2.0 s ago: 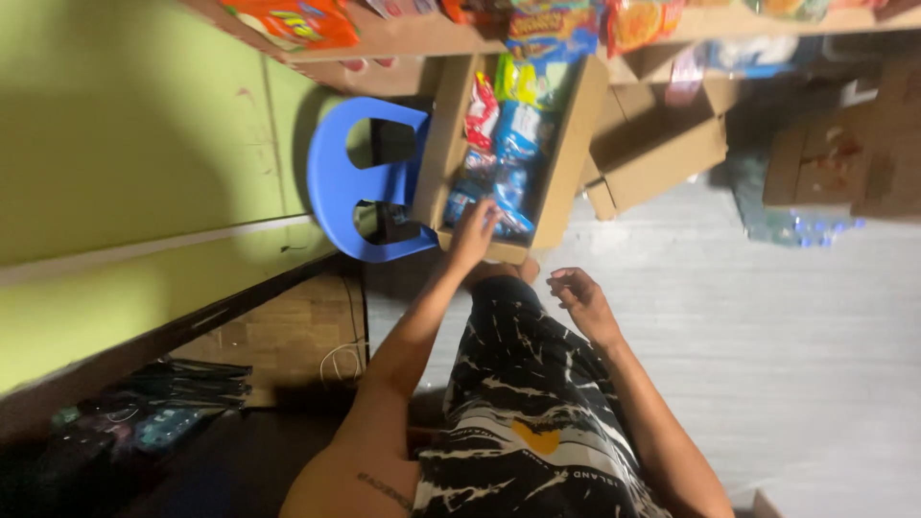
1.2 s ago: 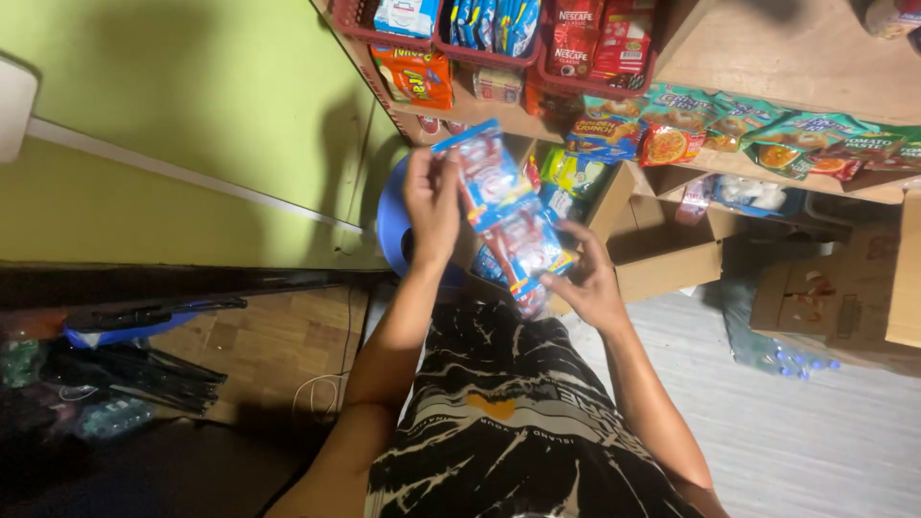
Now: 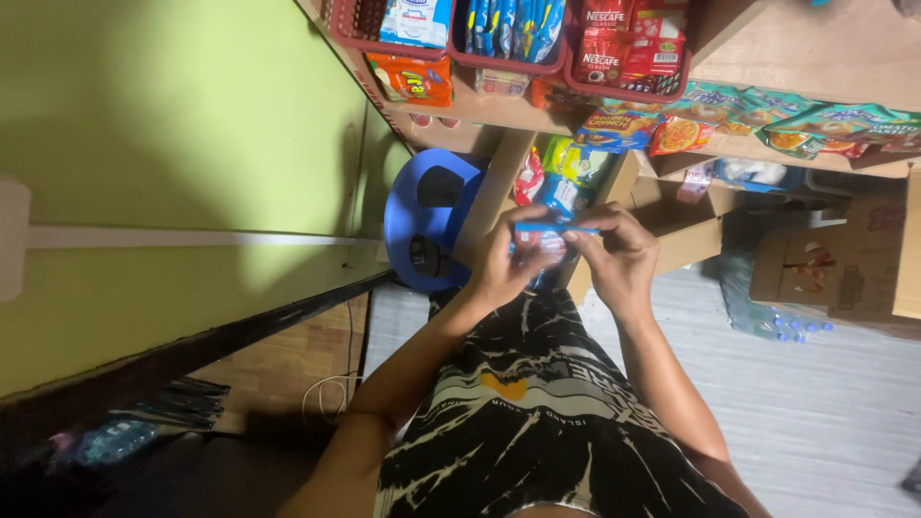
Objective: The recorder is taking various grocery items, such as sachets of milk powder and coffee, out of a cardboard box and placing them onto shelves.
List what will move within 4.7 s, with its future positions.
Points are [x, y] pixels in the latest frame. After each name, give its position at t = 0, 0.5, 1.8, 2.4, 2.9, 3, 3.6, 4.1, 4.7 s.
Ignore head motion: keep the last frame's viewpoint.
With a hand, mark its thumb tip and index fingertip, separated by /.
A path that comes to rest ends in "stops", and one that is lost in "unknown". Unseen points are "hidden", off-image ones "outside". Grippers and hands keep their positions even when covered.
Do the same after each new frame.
strip of blue and brown milk sachets: [547, 236] [487, 184] [549, 208] [519, 221] [381, 21] outside outside outside outside
left hand: [553, 248]/[540, 209] [467, 167]/[450, 148] [514, 230]/[523, 187] [501, 214]/[467, 176] outside outside outside outside [392, 22]/outside
right hand: [567, 234]/[578, 228] [526, 273]/[527, 232] [528, 247]/[557, 192] [536, 236]/[546, 188] [538, 237]/[540, 208] [537, 239]/[539, 212] [534, 241]/[536, 217] [520, 244]/[520, 220] [530, 254]/[528, 234]

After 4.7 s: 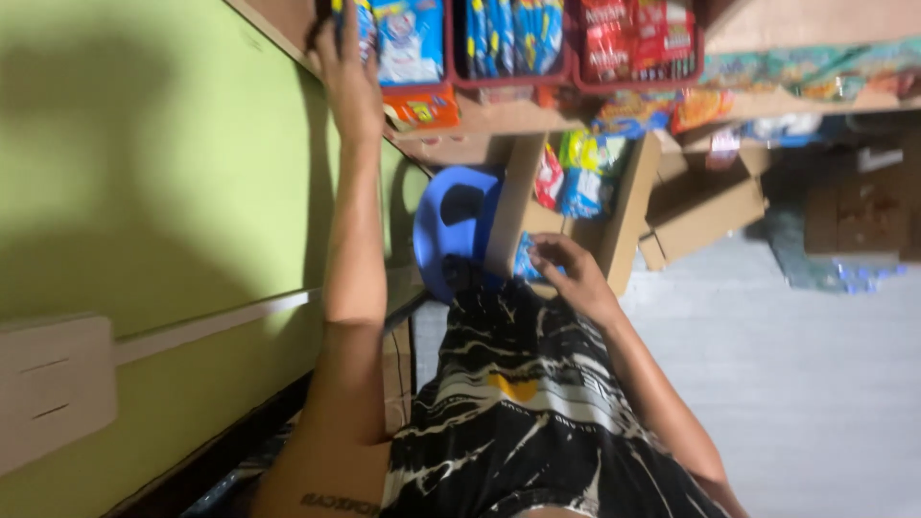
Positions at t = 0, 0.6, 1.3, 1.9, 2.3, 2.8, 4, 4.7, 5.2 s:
strip of blue and brown milk sachets: [357, 26] hidden hidden hidden hidden hidden [369, 40] stops
blue Bear Brand milk pouch: [584, 193] [584, 193] [584, 193] [584, 198] [592, 201] [616, 254] [574, 240] [590, 214] [581, 210]
left hand: [374, 58]/[353, 6] [415, 100]/[383, 74] [557, 252]/[555, 241] [581, 204]/[552, 202] [592, 214]/[578, 203] [580, 273]/[584, 266] [536, 233]/[520, 227] [579, 208]/[564, 182] [535, 197]/[524, 160]
right hand: [537, 264]/[533, 243] [580, 274]/[576, 260] [628, 273]/[630, 276] [646, 303]/[643, 298] [646, 298]/[640, 299] [654, 240]/[631, 238] [609, 222]/[613, 201] [623, 190]/[631, 172] [607, 246]/[630, 208]

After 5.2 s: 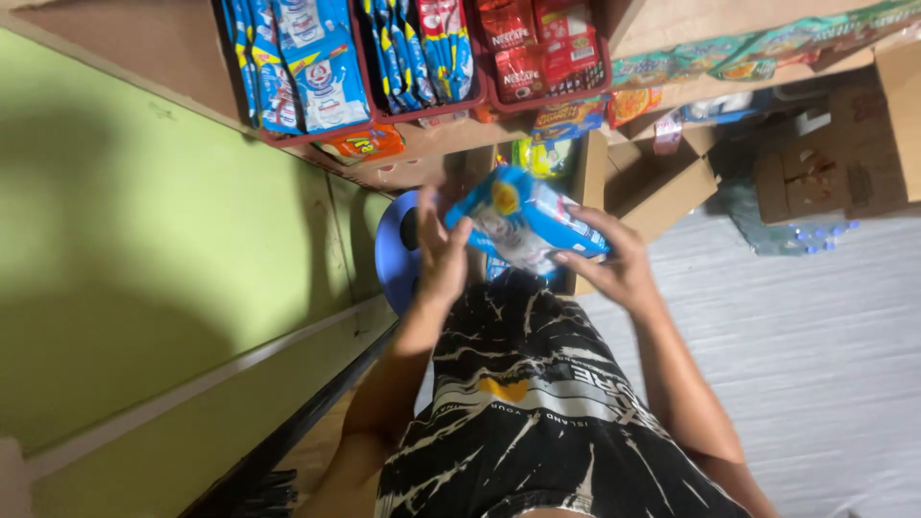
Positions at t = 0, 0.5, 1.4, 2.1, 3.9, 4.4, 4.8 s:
blue Bear Brand milk pouch: [524, 223] [550, 270] [536, 236] [558, 212] hidden hidden hidden
left hand: [468, 217]/[452, 176] [528, 262]/[535, 237] [515, 217]/[506, 210] [517, 232]/[500, 187] unknown
right hand: [562, 255]/[579, 211] [581, 267]/[580, 246] [590, 229]/[604, 226] [631, 198]/[635, 205] [652, 230]/[631, 222] [626, 226]/[613, 222] [594, 238]/[584, 240]

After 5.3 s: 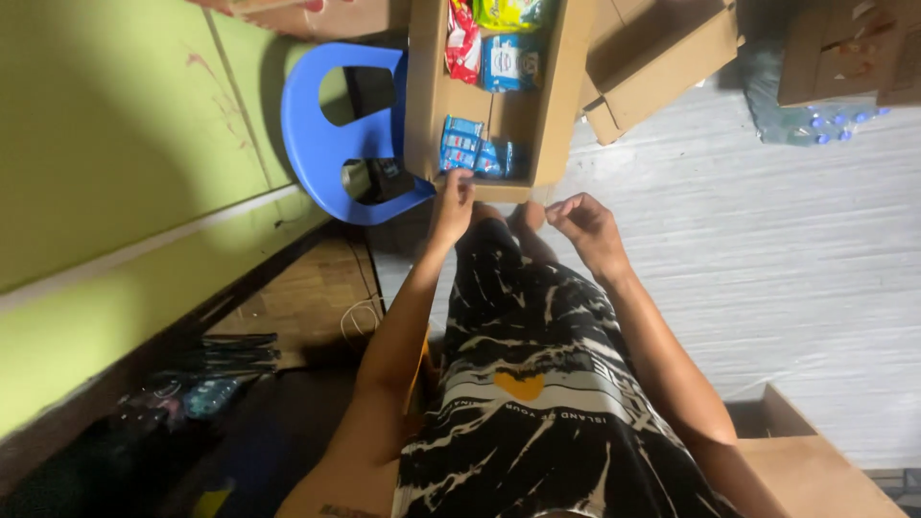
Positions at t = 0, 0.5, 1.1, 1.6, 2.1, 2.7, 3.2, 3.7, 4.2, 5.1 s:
blue Bear Brand milk pouch: [511, 62] [511, 62] [486, 34] [492, 272] hidden hidden hidden hidden hidden hidden
left hand: [475, 184]/[470, 173] [490, 99]/[480, 104] [482, 76]/[470, 75] [510, 211]/[502, 185] [445, 262]/[401, 185] [469, 266]/[429, 248] [445, 243]/[418, 224] [370, 165]/[328, 153] [402, 151]/[359, 106] [386, 84]/[381, 100]
right hand: [553, 214]/[559, 214] [551, 194]/[548, 188] [536, 214]/[530, 215] [516, 197]/[540, 152] [549, 243]/[532, 197] [554, 263]/[566, 232] [559, 256]/[589, 231] [636, 231]/[680, 219] [518, 170]/[512, 155] [610, 147]/[552, 141]

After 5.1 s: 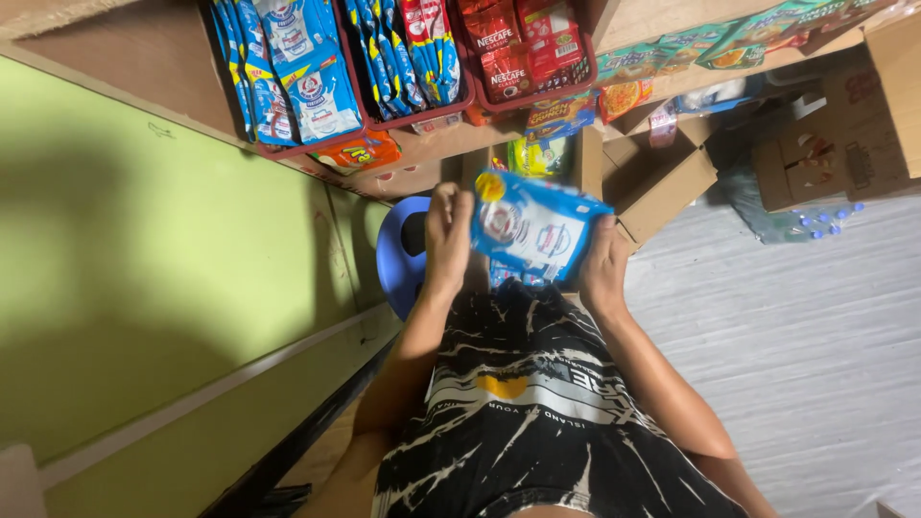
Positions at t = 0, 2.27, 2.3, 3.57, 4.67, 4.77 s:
yellow Birch Tree milk pouch: [538, 155] [538, 155] [538, 155] hidden [558, 163] [567, 171]
right hand: [608, 217]/[574, 223] [600, 235]/[583, 224] [594, 238]/[578, 228] [594, 256]/[594, 257] [605, 272]/[601, 272] [606, 275]/[604, 271]

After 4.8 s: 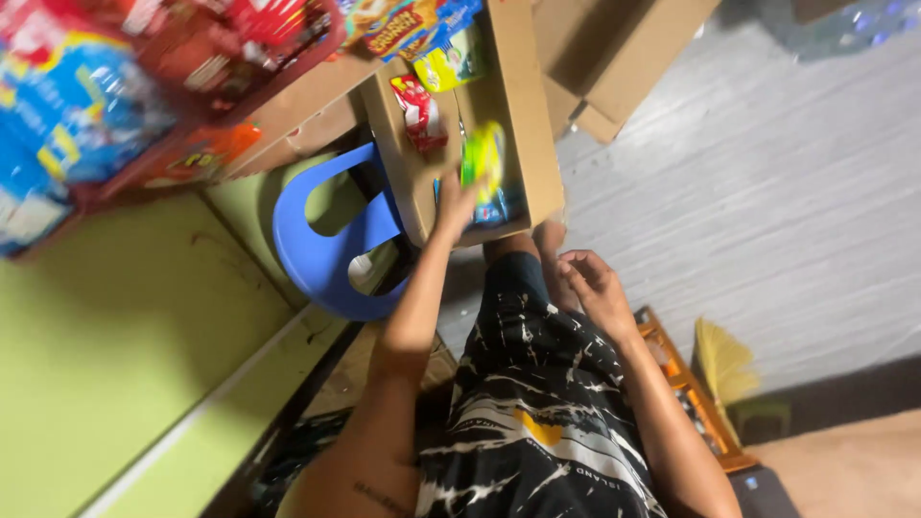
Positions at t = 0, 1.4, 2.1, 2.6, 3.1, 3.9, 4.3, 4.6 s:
yellow Birch Tree milk pouch: [482, 158] [484, 393] [490, 387] [456, 419] [476, 396] [508, 386] [495, 405] [507, 419]
left hand: [488, 176]/[482, 164] [427, 461]/[408, 456] [439, 474]/[408, 480] [425, 491]/[391, 498] [439, 508]/[409, 517] [461, 500]/[434, 511] [429, 502]/[405, 477] [441, 502]/[431, 494]
right hand: [563, 268]/[562, 258] [525, 444]/[536, 426] [555, 399]/[567, 392] [585, 367]/[602, 378] [515, 431]/[504, 407] [550, 366]/[523, 349] [552, 431]/[569, 392] [561, 458]/[569, 435]

